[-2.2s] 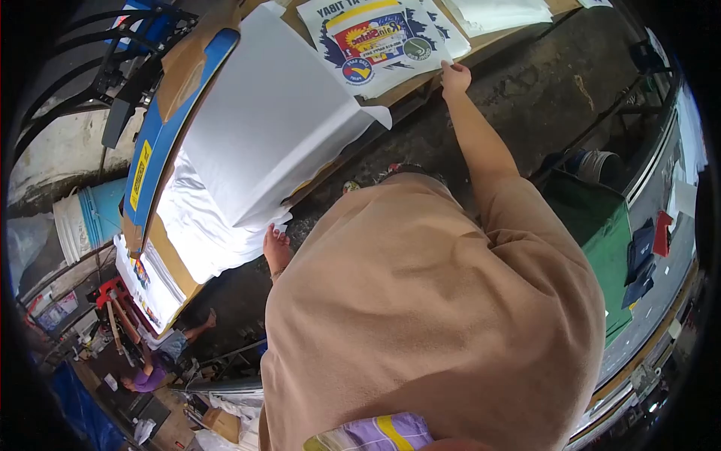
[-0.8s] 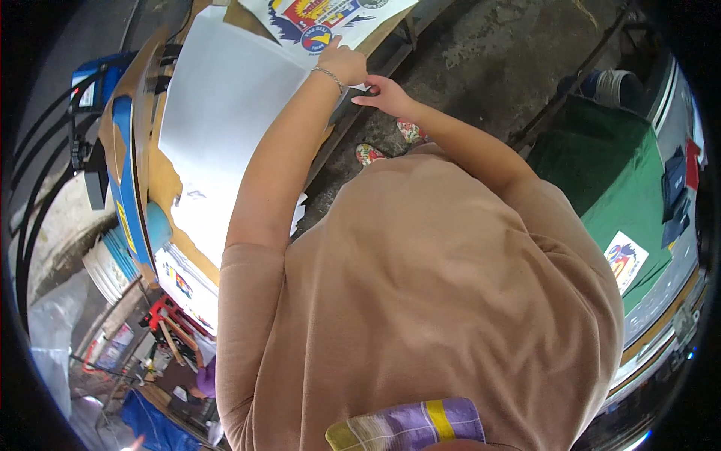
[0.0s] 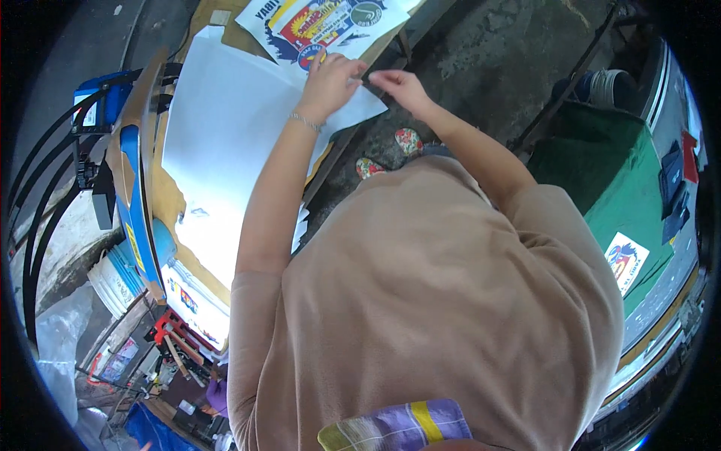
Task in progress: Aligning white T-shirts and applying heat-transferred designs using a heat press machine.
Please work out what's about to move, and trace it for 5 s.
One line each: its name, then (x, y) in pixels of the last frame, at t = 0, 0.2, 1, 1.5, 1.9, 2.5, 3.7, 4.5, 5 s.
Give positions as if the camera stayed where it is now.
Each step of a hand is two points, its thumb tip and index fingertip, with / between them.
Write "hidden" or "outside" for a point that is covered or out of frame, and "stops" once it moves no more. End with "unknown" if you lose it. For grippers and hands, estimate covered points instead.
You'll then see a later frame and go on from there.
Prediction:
printed heat-transfer sheet: (326, 25) (327, 23) (255, 97) (230, 200) (224, 196) (218, 193) (200, 234) stops
plain white T-shirt: (234, 118) (234, 118) (234, 118) (234, 118) (234, 118) (234, 118) (227, 210) (217, 254) (217, 254)
left hand: (360, 82)/(366, 71) (381, 107)/(382, 91) (267, 128)/(274, 125) (252, 209)/(247, 199) (231, 197)/(220, 190) (223, 184)/(215, 177) (218, 227)/(221, 222) (243, 208)/(229, 205) (226, 221)/(210, 225)
right hand: (376, 80)/(374, 79) (398, 20)/(410, 22) (301, 156)/(292, 147) (324, 120)/(315, 102) (289, 97)/(280, 86) (279, 93)/(271, 83) (317, 30)/(297, 25) (296, 112)/(279, 106) (300, 44)/(281, 39)

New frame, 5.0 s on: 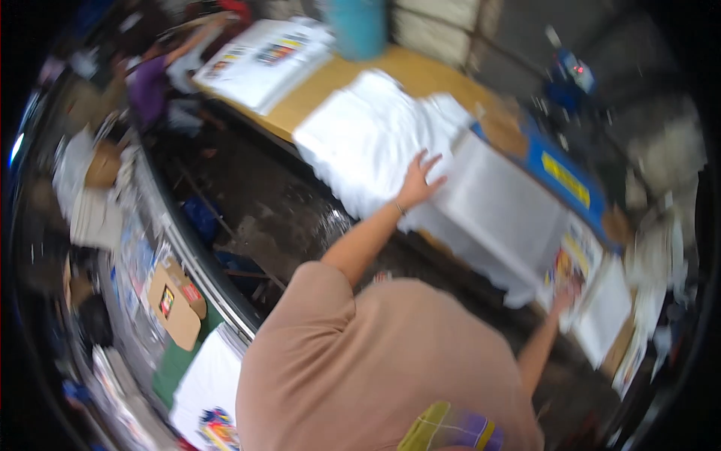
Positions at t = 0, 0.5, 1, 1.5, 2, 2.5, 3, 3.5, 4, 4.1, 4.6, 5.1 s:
blue heat press lid with black handle: (554, 169) (576, 178) (519, 180) (518, 187) (510, 184) stops
plain white T-shirt: (377, 141) (377, 141) (377, 141) (377, 141) (391, 155) (391, 164) (391, 162) (380, 161) stops

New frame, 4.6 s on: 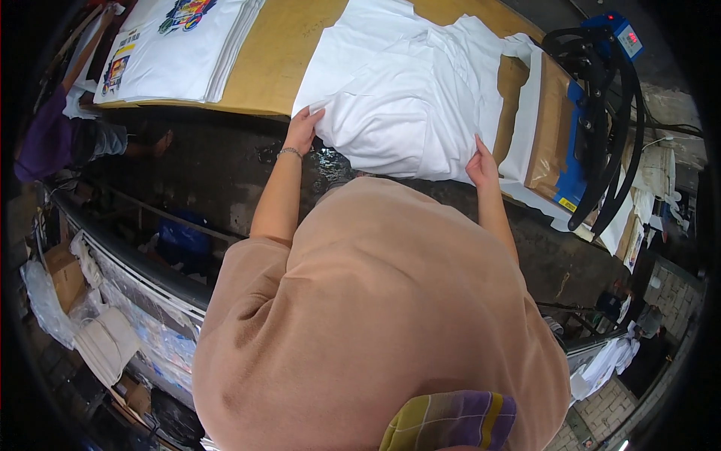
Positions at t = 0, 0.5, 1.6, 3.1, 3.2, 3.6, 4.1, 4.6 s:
plain white T-shirt: (403, 110) (406, 112) (432, 123) outside outside (451, 54) (415, 101) (479, 79)
left hand: (321, 111)/(325, 106) (323, 102)/(319, 106) (303, 129)/(308, 131) unknown
right hand: (478, 136)/(472, 132) (482, 153)/(473, 149) (520, 170)/(515, 163) unknown

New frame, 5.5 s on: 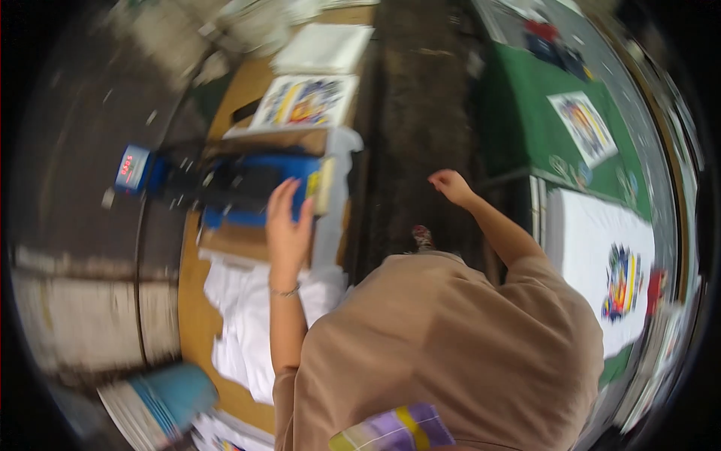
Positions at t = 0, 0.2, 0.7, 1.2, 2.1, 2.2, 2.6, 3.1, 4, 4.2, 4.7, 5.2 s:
left hand: (308, 201)/(296, 186) (320, 190)/(302, 190) (318, 185)/(312, 199) (314, 187)/(306, 199) (302, 194)/(298, 201) (301, 195)/(296, 201) (300, 194)/(297, 203) (305, 191)/(300, 198) stops
right hand: (435, 180)/(433, 178) (486, 130)/(491, 122) (515, 115)/(536, 111) (512, 118)/(531, 113) unknown

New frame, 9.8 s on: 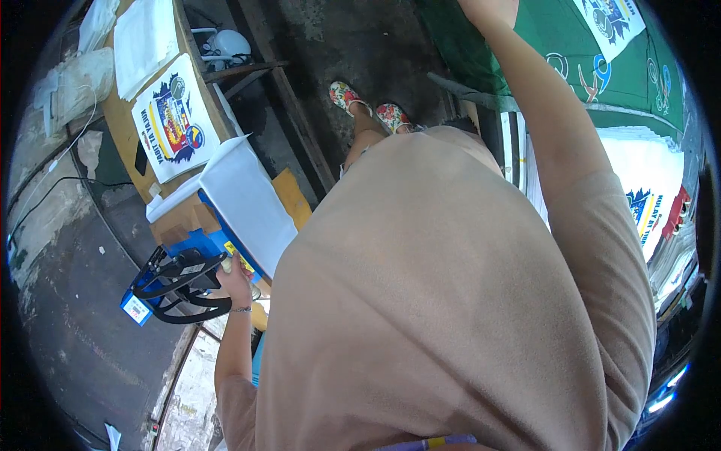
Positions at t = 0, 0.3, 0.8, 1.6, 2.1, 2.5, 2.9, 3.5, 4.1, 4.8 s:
left hand: (236, 251)/(235, 256) (236, 252)/(233, 255) (236, 252)/(234, 255) (243, 248)/(248, 256) (244, 239)/(246, 242) (241, 235)/(239, 234) (240, 222)/(236, 223) (249, 243)/(250, 246) (251, 246)/(253, 252) (253, 260)/(251, 265)

